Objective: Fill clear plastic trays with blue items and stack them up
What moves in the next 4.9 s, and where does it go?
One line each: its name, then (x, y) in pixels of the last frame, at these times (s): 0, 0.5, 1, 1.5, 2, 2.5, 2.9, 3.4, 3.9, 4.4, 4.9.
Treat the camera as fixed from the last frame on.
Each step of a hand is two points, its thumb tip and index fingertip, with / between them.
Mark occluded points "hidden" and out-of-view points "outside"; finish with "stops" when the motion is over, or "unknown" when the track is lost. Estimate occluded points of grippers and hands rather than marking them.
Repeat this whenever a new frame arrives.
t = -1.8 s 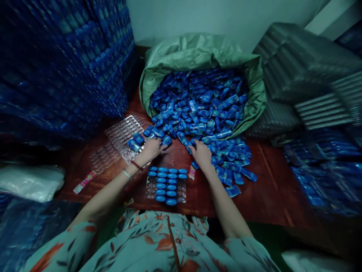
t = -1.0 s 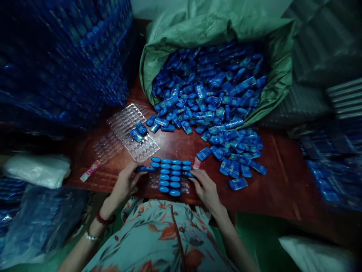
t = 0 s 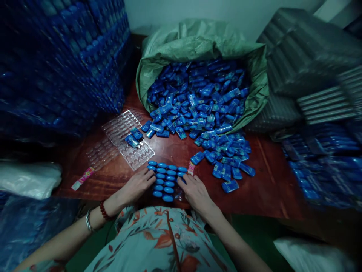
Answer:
empty clear plastic tray: (102, 153) (102, 153) (102, 153) (102, 153) (102, 153) (102, 153) (95, 154) (91, 159) (92, 163) stops
small blue bottle: (163, 134) (162, 133) (140, 158) (147, 175) (147, 171) stops
small blue bottle: (197, 158) (193, 160) (198, 190) (180, 181) (178, 177) stops
small blue bottle: hidden hidden hidden hidden (130, 142) (127, 140) (130, 140) (123, 141) (131, 182) (143, 186) (143, 179)
small blue bottle: hidden hidden hidden (179, 138) (179, 138) (178, 134) (190, 156) (184, 190) (176, 182) (176, 181) (173, 181)
left hand: (150, 183)/(155, 183) (159, 136)/(165, 133) (139, 158)/(141, 155) (141, 181)/(147, 177) (143, 185)/(153, 178) (137, 138)/(128, 131) (133, 147)/(130, 134) (127, 145)/(124, 136) (127, 187)/(127, 182) (135, 193)/(142, 186) (138, 191)/(147, 182)
right hand: (182, 185)/(177, 180) (200, 162)/(191, 155) (198, 192)/(195, 184) (188, 193)/(177, 185) (183, 189)/(174, 179) (178, 139)/(179, 132) (186, 158)/(188, 150) (188, 192)/(185, 187) (185, 195)/(173, 188) (184, 193)/(173, 186) (182, 190)/(173, 182)

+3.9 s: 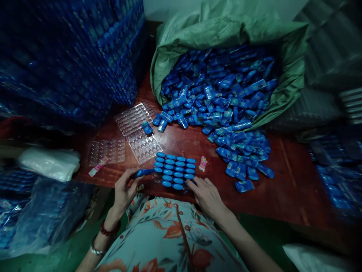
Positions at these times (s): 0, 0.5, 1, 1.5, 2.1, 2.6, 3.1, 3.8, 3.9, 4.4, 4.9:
small blue bottle: (144, 173) (156, 177) (156, 171) stops
small blue bottle: (147, 128) (147, 128) (147, 128) (148, 128) (134, 150) (150, 186) (153, 186) (154, 181) (156, 180) hidden hidden
small blue bottle: hidden hidden (161, 124) (160, 123) (207, 169) (202, 187) (189, 188) (187, 186) stops
left hand: (140, 177)/(140, 172) (148, 183)/(155, 177) (150, 182)/(159, 175) (149, 134)/(152, 124) (132, 152)/(131, 144) (146, 191)/(151, 182) (145, 188)/(154, 179) (144, 184)/(154, 177) (145, 183)/(155, 177) (142, 178)/(147, 176) (152, 180)/(160, 173)
right hand: (197, 190)/(185, 182) (196, 188)/(184, 180) (193, 185)/(184, 176) (164, 126)/(157, 123) (210, 169)/(210, 165) (208, 189)/(209, 185) (200, 198)/(188, 188) (187, 192)/(182, 183) (179, 189)/(177, 175) (145, 179)/(144, 161) (186, 171)/(182, 159)

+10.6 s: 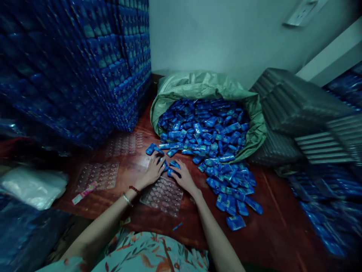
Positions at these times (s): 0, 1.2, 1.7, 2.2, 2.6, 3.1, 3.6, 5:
small blue bottle: (161, 157) (152, 172) (155, 182) (159, 185) (160, 190) (157, 186) stops
small blue bottle: (170, 172) (172, 191) (169, 186) (167, 186) (167, 191) (166, 188) stops
small blue bottle: hidden (148, 176) (148, 176) (148, 176) (148, 176) (144, 176) (156, 194) (155, 189)
small blue bottle: (175, 164) (175, 164) (175, 164) (175, 164) (175, 164) (182, 176) (171, 197) (164, 192)
left hand: (164, 166)/(165, 157) (152, 173)/(155, 167) (154, 183)/(157, 178) (158, 189)/(166, 188) (155, 186)/(162, 175) (144, 178)/(146, 175) (153, 198)/(160, 193) (152, 160)/(150, 155)
right hand: (171, 172)/(169, 167) (180, 193)/(176, 188) (177, 189)/(171, 182) (172, 189)/(164, 187) (172, 187)/(169, 180) (180, 181)/(180, 175) (178, 202)/(170, 196) (161, 151)/(165, 146)

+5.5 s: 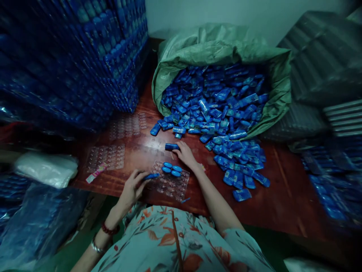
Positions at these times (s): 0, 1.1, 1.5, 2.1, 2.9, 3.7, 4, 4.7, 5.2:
clear plastic tray: (169, 181) (169, 181) (168, 177) (170, 177) (169, 175) stops
small blue bottle: (152, 176) (163, 173) (163, 170) stops
small blue bottle: (172, 147) (176, 176) (174, 173) stops
small blue bottle: hidden hidden hidden (156, 129) (158, 131) (160, 175) (163, 174) stops
small blue bottle: hidden hidden hidden (180, 131) (176, 132) (180, 177) (176, 176) stops
left hand: (147, 179)/(151, 174) (159, 179)/(170, 172) (160, 173)/(171, 169) (162, 173)/(173, 168) (158, 133)/(157, 129) (154, 179)/(162, 169) (161, 180)/(168, 175) (161, 171)/(167, 162) (167, 129)/(166, 125)
right hand: (174, 148)/(174, 146) (182, 183)/(175, 178) (174, 178)/(169, 174) (177, 176)/(171, 173) (178, 136)/(173, 128) (185, 181)/(181, 175) (181, 180)/(174, 177) (176, 174)/(174, 174) (176, 135)/(177, 129)

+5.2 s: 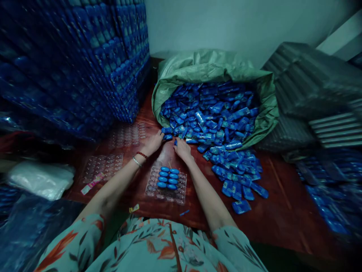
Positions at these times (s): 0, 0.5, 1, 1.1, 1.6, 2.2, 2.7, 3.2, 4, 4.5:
clear plastic tray: (166, 184) (166, 184) (166, 184) (166, 184) (166, 184) (166, 184) (166, 184) (166, 184) (167, 179) (170, 176)
small blue bottle: (165, 135) (143, 189) (160, 191) (159, 191) (162, 189) (161, 188) (161, 188) (161, 188) (161, 188) hidden
small blue bottle: (176, 142) (188, 189) (171, 193) (172, 193) (171, 192) (171, 190) (171, 190) (171, 190) (171, 190) hidden
small blue bottle: hidden (164, 142) (164, 142) (164, 142) (164, 142) (167, 139) (138, 175) (161, 197) (159, 189) hidden
small blue bottle: hidden (175, 140) (175, 140) (175, 140) (175, 140) (173, 138) (190, 191) (170, 198) (168, 192) hidden
left hand: (165, 139)/(164, 135) (140, 192)/(141, 186) (156, 197)/(163, 193) (158, 198)/(164, 195) (158, 196)/(167, 190) (168, 142)/(168, 135) (137, 176)/(135, 172) (156, 202)/(162, 199) (153, 193)/(157, 181) (176, 191)/(181, 178)
right hand: (174, 146)/(175, 139) (190, 190)/(191, 184) (178, 197)/(171, 195) (173, 197)/(169, 196) (170, 196)/(165, 194) (171, 140)/(172, 133) (193, 188)/(191, 182) (172, 204)/(164, 199) (198, 192)/(193, 190) (237, 237)/(239, 229)

